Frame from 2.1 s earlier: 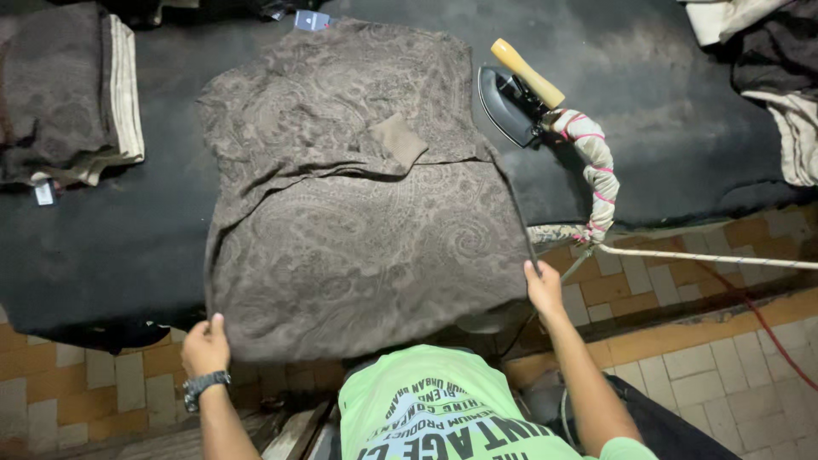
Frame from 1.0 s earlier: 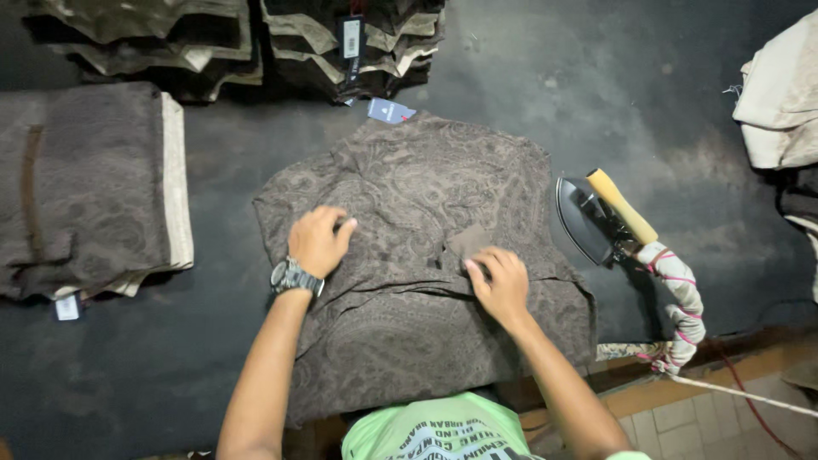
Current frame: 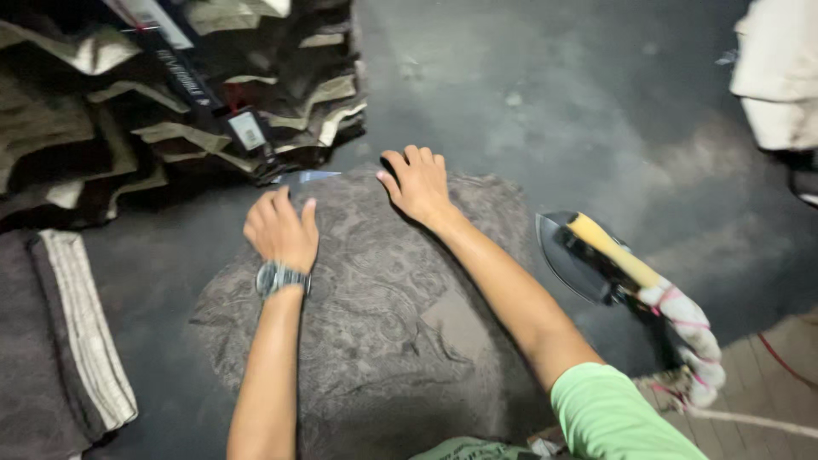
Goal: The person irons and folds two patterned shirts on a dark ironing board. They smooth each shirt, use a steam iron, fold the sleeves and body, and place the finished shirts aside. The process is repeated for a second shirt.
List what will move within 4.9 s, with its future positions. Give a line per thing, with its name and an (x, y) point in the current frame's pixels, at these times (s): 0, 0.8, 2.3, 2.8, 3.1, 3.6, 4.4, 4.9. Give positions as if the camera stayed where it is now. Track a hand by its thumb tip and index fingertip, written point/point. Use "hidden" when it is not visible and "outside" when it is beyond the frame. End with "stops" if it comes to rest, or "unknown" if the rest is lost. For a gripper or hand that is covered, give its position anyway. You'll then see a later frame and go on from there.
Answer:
brown paisley shirt: (377, 319) (417, 324) (409, 330) (408, 355) (411, 339) outside (390, 325) (398, 319)
steam iron with yellow handle: (585, 258) (668, 188) (674, 214) stops
left hand: (317, 204)/(298, 197) (169, 410)/(115, 442) (279, 327)/(263, 321) (151, 381)/(96, 414) (97, 378)/(97, 378) outside (204, 303)/(193, 290) (190, 302)/(180, 301)
right hand: (387, 173)/(393, 157) (666, 192)/(674, 167) (558, 338)/(549, 320) (565, 357)/(562, 342) (524, 391)/(521, 376) (491, 373)/(484, 349) (539, 296)/(529, 297) (494, 244)/(502, 240)

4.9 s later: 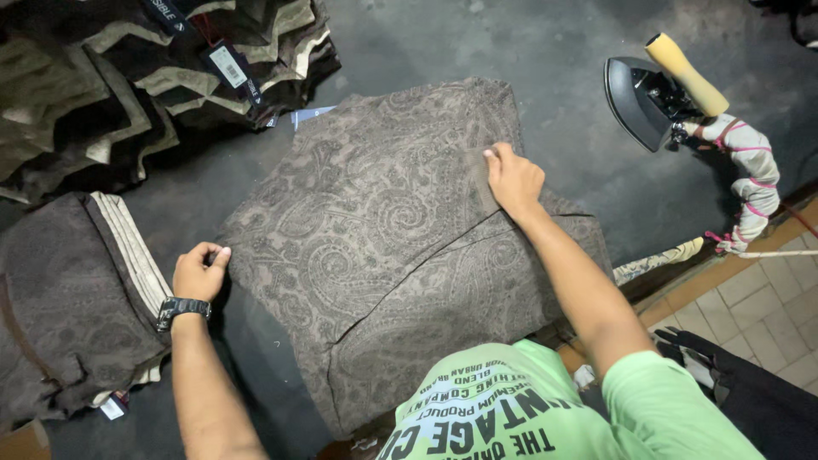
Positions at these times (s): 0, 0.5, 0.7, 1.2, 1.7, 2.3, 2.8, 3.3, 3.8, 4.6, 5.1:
brown paisley shirt: (412, 243) (402, 235) (415, 227) (405, 235) (407, 234) (408, 237) (357, 244) (362, 246) (359, 241) (348, 242) (386, 267)
left hand: (226, 252)/(219, 254) (343, 360)/(308, 348) (314, 384)/(299, 374) (293, 400)/(288, 401) (363, 317)/(344, 310) (502, 117)/(490, 114) (383, 157)/(363, 149) (397, 174)/(363, 164) (439, 323)/(424, 324) (314, 396)/(291, 404) (409, 405)/(410, 407)
right hand: (490, 155)/(498, 151) (579, 225)/(589, 214) (616, 242)/(629, 234) (612, 256)/(632, 251) (572, 312)/(570, 314) (601, 358)/(600, 348) (503, 391)/(497, 380) (514, 316)/(518, 314) (509, 307)/(511, 303) (504, 378)/(500, 359) (417, 438)/(408, 407)

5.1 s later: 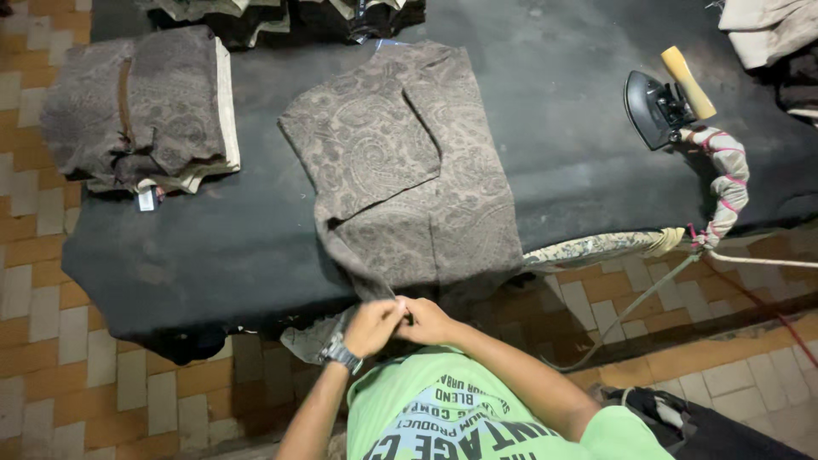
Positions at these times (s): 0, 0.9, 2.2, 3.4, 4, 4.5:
brown paisley shirt: (406, 172) (425, 172) (430, 180) (417, 160) (424, 214) (433, 213)
left hand: (393, 301)/(391, 312) (426, 136)/(411, 140) (376, 130)/(371, 146) (395, 298)/(380, 312) (423, 362)/(416, 352) (425, 415)/(437, 379)
right hand: (393, 329)/(391, 305) (456, 301)/(448, 301) (439, 117)/(444, 118) (502, 288)/(509, 283) (486, 336)/(483, 326) (521, 365)/(500, 354)

